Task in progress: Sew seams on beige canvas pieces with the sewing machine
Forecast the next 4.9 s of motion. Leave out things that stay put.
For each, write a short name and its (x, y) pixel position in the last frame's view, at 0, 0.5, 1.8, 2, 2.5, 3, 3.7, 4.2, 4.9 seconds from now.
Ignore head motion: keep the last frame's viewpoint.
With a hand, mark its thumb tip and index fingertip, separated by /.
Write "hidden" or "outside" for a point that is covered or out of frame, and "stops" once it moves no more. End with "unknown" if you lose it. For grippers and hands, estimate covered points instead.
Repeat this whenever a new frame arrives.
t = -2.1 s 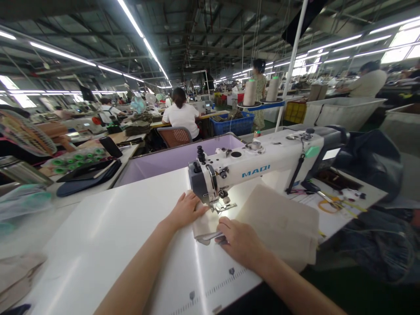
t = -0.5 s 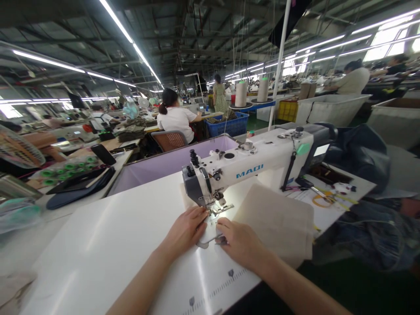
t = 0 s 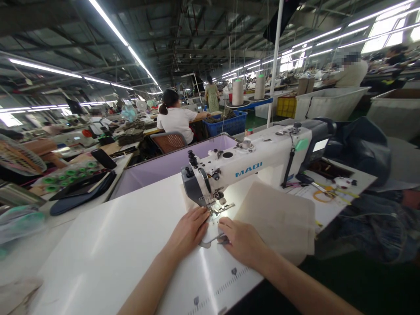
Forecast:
beige canvas piece: (190, 202) (184, 203) (182, 236) (179, 231) (177, 224) (177, 224) (176, 228) (204, 264) (201, 243)
small metal thread snips: (223, 240) (223, 239) (222, 234) (219, 229) (221, 230) (222, 238) (230, 228) (237, 231) (230, 220)
left hand: (207, 224)/(211, 214) (208, 227)/(211, 217) (214, 244)/(218, 229) (213, 238)/(215, 223) (211, 228)/(211, 213) (211, 228)/(212, 213) (210, 231)/(211, 216) (185, 236)/(189, 234) (180, 241)/(176, 249)
right hand: (223, 239)/(220, 234) (225, 238)/(221, 234) (224, 233)/(223, 232) (223, 227)/(221, 226) (223, 229)/(222, 228) (224, 238)/(222, 233) (231, 230)/(225, 224) (236, 231)/(228, 223) (222, 224)/(220, 211)

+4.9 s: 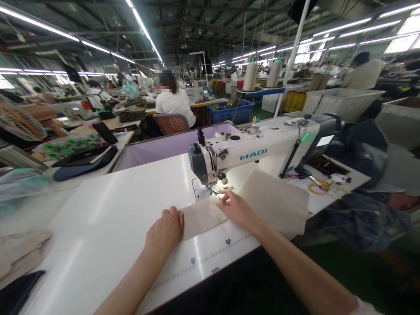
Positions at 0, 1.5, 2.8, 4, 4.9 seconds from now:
beige canvas piece: (198, 217) (183, 224) (179, 210) (179, 195) (178, 193)
small metal thread snips: (226, 200) (227, 220) (220, 213) (217, 205) (218, 212)
left hand: (179, 213)/(175, 220) (208, 217)/(209, 208) (212, 209)/(214, 197) (208, 205)/(212, 198) (208, 202)/(210, 194)
right hand: (219, 203)/(218, 192) (226, 220)/(222, 222) (221, 214)/(216, 213) (218, 204)/(211, 205) (222, 211)/(214, 208)

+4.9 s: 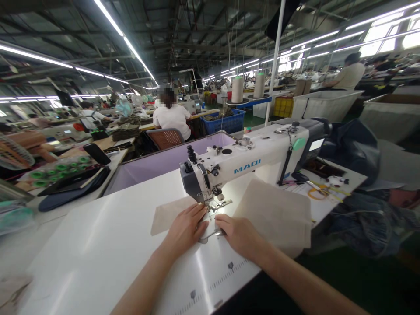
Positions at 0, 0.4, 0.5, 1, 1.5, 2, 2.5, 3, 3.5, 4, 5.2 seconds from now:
beige canvas piece: (175, 214) (174, 214) (174, 214) (174, 218) (215, 263) (172, 232) (171, 210) (169, 212) (165, 222) (216, 270) (218, 264)
small metal thread snips: (219, 231) (219, 231) (219, 231) (220, 230) (221, 238) (221, 244) (221, 243) (221, 244) (221, 243) (222, 243) (224, 245)
left hand: (207, 221)/(209, 210) (206, 222)/(208, 210) (206, 222)/(208, 210) (205, 222)/(207, 212) (211, 240)/(215, 232) (202, 226)/(203, 212) (199, 208)/(200, 211) (199, 209)/(199, 210) (196, 210)/(194, 208) (210, 231)/(214, 220) (213, 240)/(218, 231)
right hand: (222, 229)/(214, 226) (222, 229)/(214, 226) (222, 229)/(214, 226) (222, 229)/(214, 227) (223, 239)/(216, 233) (222, 242)/(214, 238) (224, 243)/(216, 240) (224, 243)/(216, 241) (223, 243)/(216, 242) (222, 242)/(218, 239) (227, 241)/(220, 239)

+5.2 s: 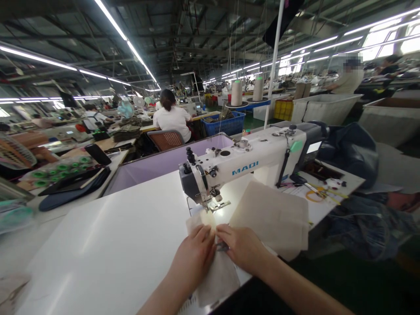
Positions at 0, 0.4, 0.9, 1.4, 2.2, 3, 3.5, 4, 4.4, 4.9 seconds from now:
beige canvas piece: (215, 265) (212, 251) (208, 239) (198, 222) hidden hidden hidden hidden hidden hidden
beige canvas piece: (272, 216) (272, 216) (272, 216) (272, 216) (269, 208) (260, 204) (271, 220) (206, 269) (199, 245) (198, 247)
small metal thread snips: (222, 246) (218, 236) (215, 228) (253, 224) (262, 215) (282, 226) (298, 211) (253, 274) (234, 227) (230, 234)
left hand: (211, 241)/(216, 232) (209, 235)/(213, 230) (207, 226)/(210, 222) (203, 245)/(205, 231) (241, 220)/(247, 224) (245, 218)/(248, 212) (245, 219)/(265, 208) unknown
right hand: (225, 242)/(218, 240) (219, 234)/(216, 233) (216, 228)/(212, 228) (251, 226)/(250, 227) (260, 215)/(262, 222) (286, 228)/(276, 228) (290, 214)/(278, 203) (253, 276)/(239, 277) (228, 231)/(228, 226) (224, 234)/(222, 237)

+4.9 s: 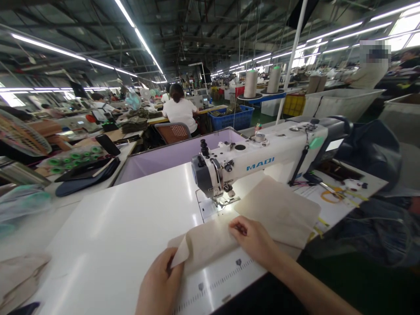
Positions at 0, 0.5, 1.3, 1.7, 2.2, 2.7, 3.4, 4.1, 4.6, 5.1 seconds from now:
beige canvas piece: (209, 241) (208, 241) (209, 241) (207, 243) (205, 246) (209, 245) (209, 217) (209, 215) (208, 214) (205, 209)
small metal thread snips: (240, 229) (238, 227) (238, 226) (239, 227) (242, 229) (236, 231) (229, 239) (227, 237) (226, 236) (226, 232)
left hand: (177, 259)/(183, 255) (179, 255)/(181, 260) (179, 254)/(180, 258) (177, 244)/(176, 255) (175, 245)/(172, 260) (176, 253)/(184, 249) (208, 204)/(208, 197) (208, 201)/(209, 196) (208, 201)/(208, 203) (217, 231)/(225, 225)
right hand: (233, 229)/(232, 232) (231, 227)/(231, 234) (233, 225)/(235, 236) (234, 226)/(238, 237) (233, 227)/(240, 238) (236, 230)/(236, 235) (229, 239)/(224, 234) (228, 236)/(225, 234) (227, 234)/(225, 233) (228, 231)/(223, 226)

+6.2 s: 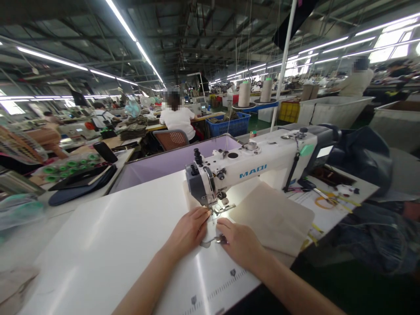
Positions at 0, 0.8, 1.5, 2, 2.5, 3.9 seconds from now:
beige canvas piece: (194, 202) (184, 246) (183, 242) (178, 227) (176, 221) (203, 241)
small metal thread snips: (222, 239) (228, 247) (225, 243) (219, 228) (221, 237) (232, 229)
left hand: (205, 223)/(214, 216) (215, 249)/(221, 236) (216, 249)/(221, 234) (210, 229)/(214, 222) (208, 221)/(212, 214) (183, 235)/(177, 242)
right hand: (223, 237)/(217, 234) (233, 248)/(220, 239) (228, 240)/(223, 238) (224, 227)/(218, 226) (227, 236)/(220, 233) (223, 234)/(221, 216)

